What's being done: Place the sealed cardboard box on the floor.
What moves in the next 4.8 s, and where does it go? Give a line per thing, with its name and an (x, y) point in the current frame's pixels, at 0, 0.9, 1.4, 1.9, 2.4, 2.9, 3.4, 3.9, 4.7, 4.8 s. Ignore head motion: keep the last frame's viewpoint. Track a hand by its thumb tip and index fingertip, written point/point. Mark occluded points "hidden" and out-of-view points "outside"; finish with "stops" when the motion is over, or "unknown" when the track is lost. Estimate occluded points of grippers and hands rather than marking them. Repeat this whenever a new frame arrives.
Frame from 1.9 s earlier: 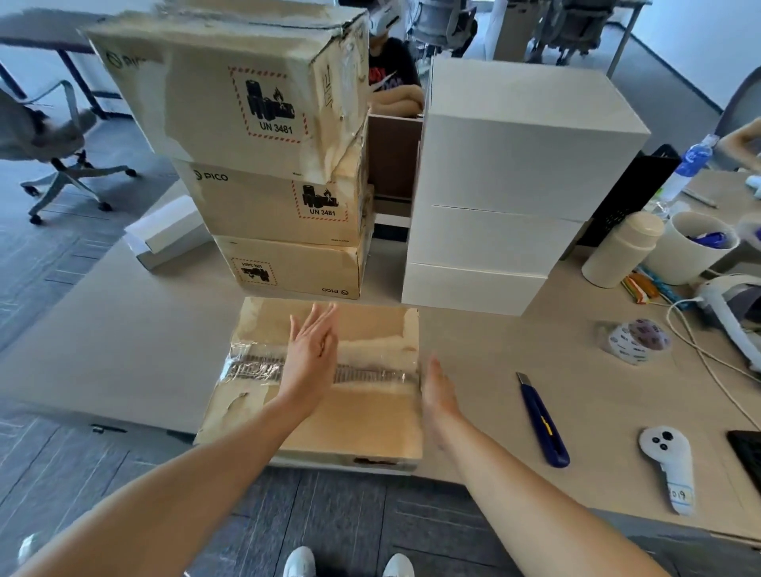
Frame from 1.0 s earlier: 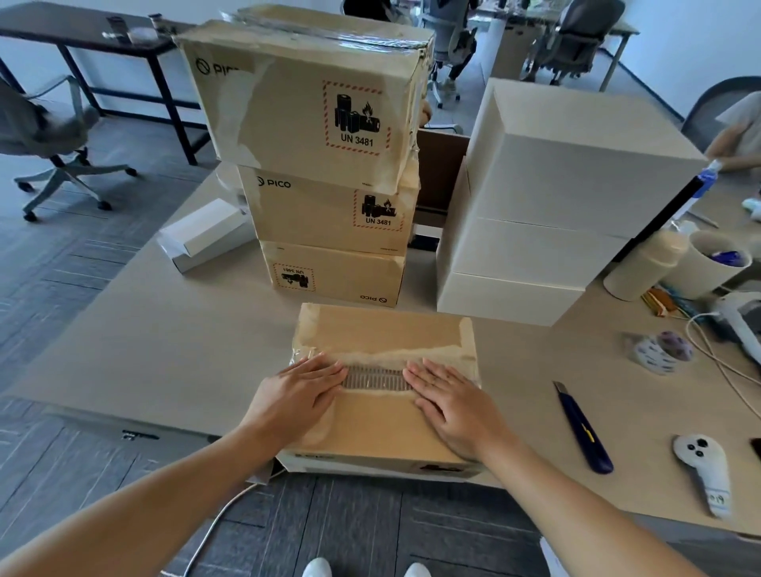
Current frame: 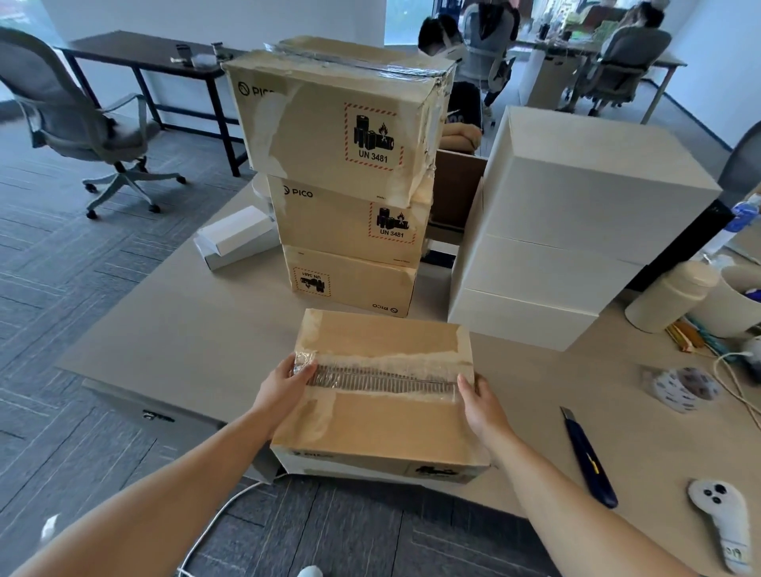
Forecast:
taped brown cardboard box: (383, 390) (67, 471) outside outside outside outside (32, 185) (99, 230) (156, 295) (160, 301)
left hand: (311, 360)/(309, 355) outside outside outside outside outside (5, 147)/(27, 161) (113, 194)/(132, 199) (184, 270)/(192, 275) (188, 275)/(192, 279)
right hand: (461, 372)/(462, 372) (152, 366)/(161, 369) outside outside outside outside/(28, 168) (58, 189)/(83, 200) (86, 249)/(104, 262) (125, 320)/(135, 332) (132, 325)/(140, 334)

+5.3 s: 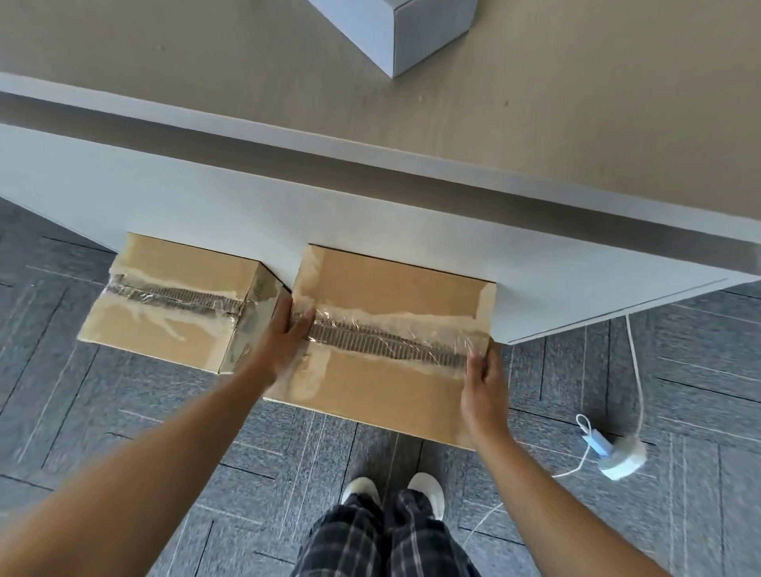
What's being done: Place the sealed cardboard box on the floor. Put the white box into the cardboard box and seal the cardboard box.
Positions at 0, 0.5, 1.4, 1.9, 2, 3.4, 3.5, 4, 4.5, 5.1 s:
left hand: (313, 314)/(310, 316) (317, 330)/(304, 329) unknown
right hand: (473, 351)/(473, 342) (466, 359)/(478, 359) unknown

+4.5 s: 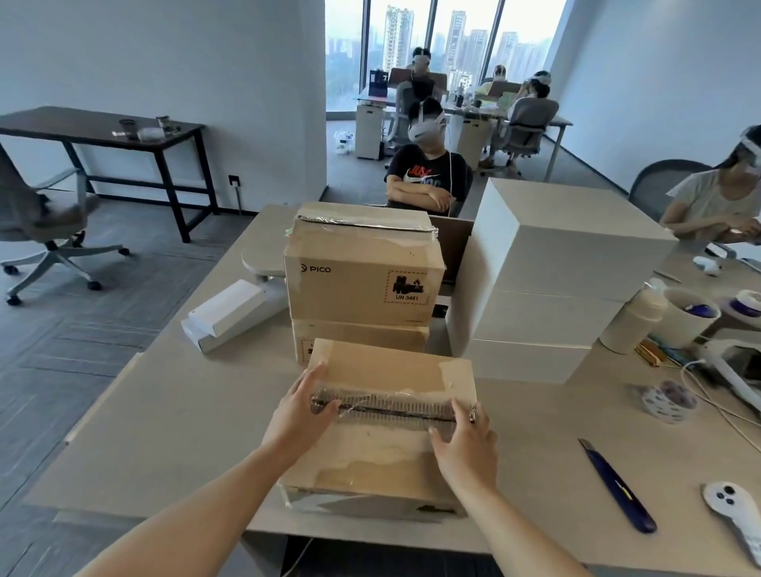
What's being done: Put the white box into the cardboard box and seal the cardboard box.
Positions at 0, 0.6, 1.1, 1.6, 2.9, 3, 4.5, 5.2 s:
brown PICO cardboard box with torn patch: (383, 426) (375, 416) (375, 417) (374, 430) (375, 452) (375, 451) (387, 432) (384, 453)
left hand: (340, 401)/(327, 360) (312, 392)/(301, 365) (313, 391)/(317, 379) (291, 389)/(301, 416) (340, 404)/(354, 375) (340, 394)/(352, 379) (368, 400)/(368, 354) (282, 366)/(290, 327)
right hand: (432, 424)/(453, 398) (436, 422)/(467, 393) (460, 397)/(463, 393) (494, 412)/(474, 440) (393, 455)/(387, 456) (392, 460)/(388, 451) (452, 393)/(446, 342) (468, 426)/(455, 360)

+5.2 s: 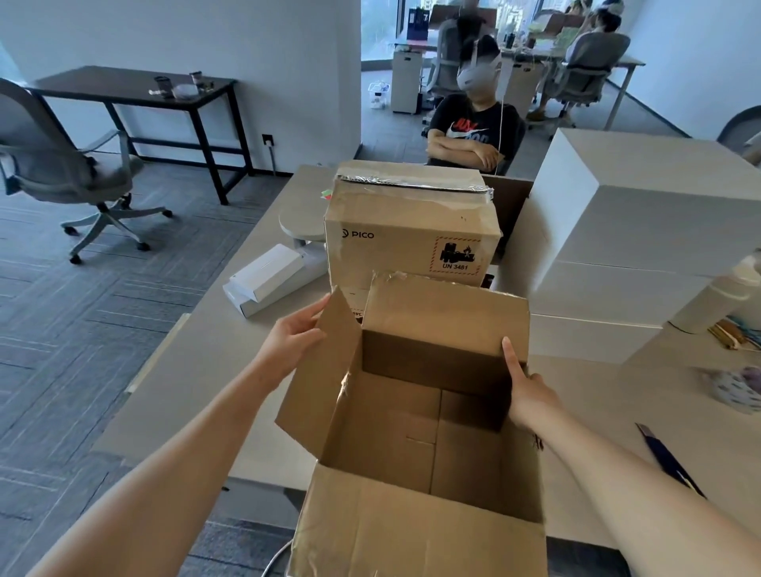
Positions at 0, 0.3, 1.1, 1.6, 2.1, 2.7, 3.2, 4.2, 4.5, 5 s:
brown PICO cardboard box with torn patch: (428, 428) (433, 447) (420, 416) (419, 410) (427, 379) (431, 446) stops
white box: (648, 200) (648, 200) (648, 200) (648, 200) (648, 200) (648, 200) (675, 194) (682, 277) (569, 353) (467, 354)
left hand: (325, 337)/(333, 297) (295, 369)/(302, 350) (340, 363)/(351, 358) (342, 363)/(350, 348) (358, 343)/(351, 324) (599, 122)/(593, 129) (632, 155)/(580, 137) (579, 223)/(524, 181) (478, 296)/(429, 249) (402, 315)/(370, 278)
right hand: (519, 407)/(508, 337) (530, 420)/(513, 351) (508, 386)/(491, 331) (505, 381)/(490, 334) (508, 354)/(494, 302) (670, 131)/(659, 115) (715, 167)/(718, 156) (729, 245)/(757, 214) (618, 315)/(655, 274) (514, 330)/(542, 299)

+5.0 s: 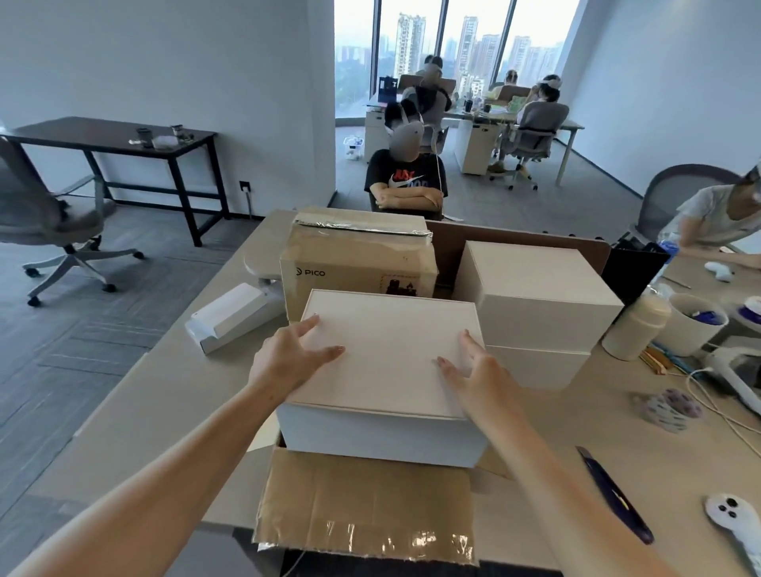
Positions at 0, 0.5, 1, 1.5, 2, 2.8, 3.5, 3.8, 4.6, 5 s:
brown PICO cardboard box with torn patch: (371, 476) (371, 476) (371, 476) (376, 440) (377, 438) (375, 446) (374, 435) (371, 424) (376, 435) (380, 429)
white box: (383, 371) (380, 366) (377, 391) (382, 397) stops
left hand: (341, 343)/(316, 311) (337, 341)/(316, 318) (321, 372)/(308, 353) (308, 364)/(272, 374) (277, 355)/(252, 329) (365, 478)/(356, 416) (333, 528)/(358, 464) (342, 397)/(344, 389) (330, 414)/(325, 366) (301, 372)/(310, 351)
right hand: (438, 353)/(465, 327) (429, 351)/(449, 329) (431, 392)/(442, 372) (457, 386)/(490, 385) (489, 373)/(516, 356) (376, 483)/(395, 422) (411, 542)/(389, 468) (408, 413)/(428, 411) (428, 416)/(437, 381) (445, 371)/(464, 358)

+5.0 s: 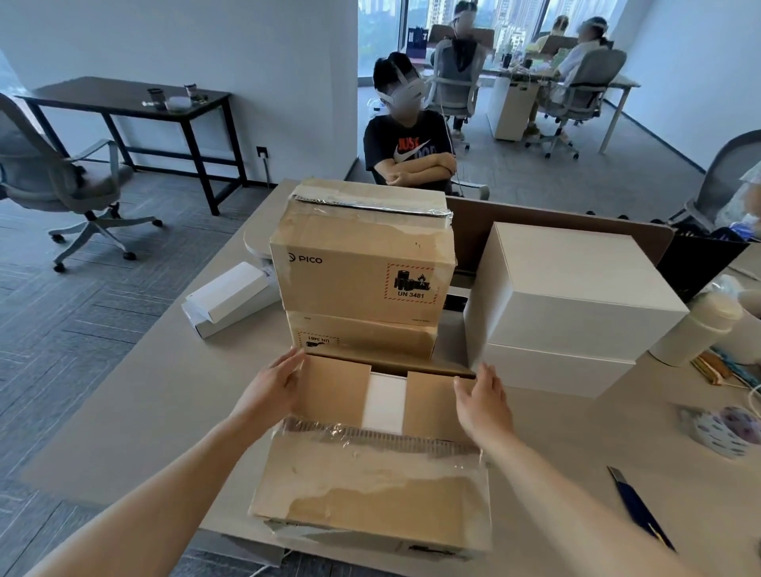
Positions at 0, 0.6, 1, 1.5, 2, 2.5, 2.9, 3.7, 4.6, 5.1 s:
brown PICO cardboard box with torn patch: (378, 443) (380, 453) (381, 448) (387, 463) (385, 458) (389, 439) (372, 439) (322, 425) stops
roll of clear tape: (723, 432) (723, 432) (723, 432) (723, 432) (723, 432) (723, 432) (723, 432) (732, 424) (699, 447) (633, 412)
left hand: (293, 371)/(305, 347) (314, 353)/(317, 360) (310, 369)/(315, 359) (299, 363)/(318, 375) (345, 454)/(359, 418) (355, 419)/(366, 399) (364, 417)/(353, 410) (700, 380)/(699, 373) (723, 450)/(700, 426) (638, 408)/(610, 384)
right hand: (458, 378)/(482, 363) (469, 385)/(478, 382) (480, 399)/(481, 381) (510, 385)/(467, 401) (415, 475)/(416, 428) (418, 440)/(417, 410) (424, 448)/(417, 422) outside/(749, 416) (747, 439)/(736, 433) (672, 400)/(672, 402)

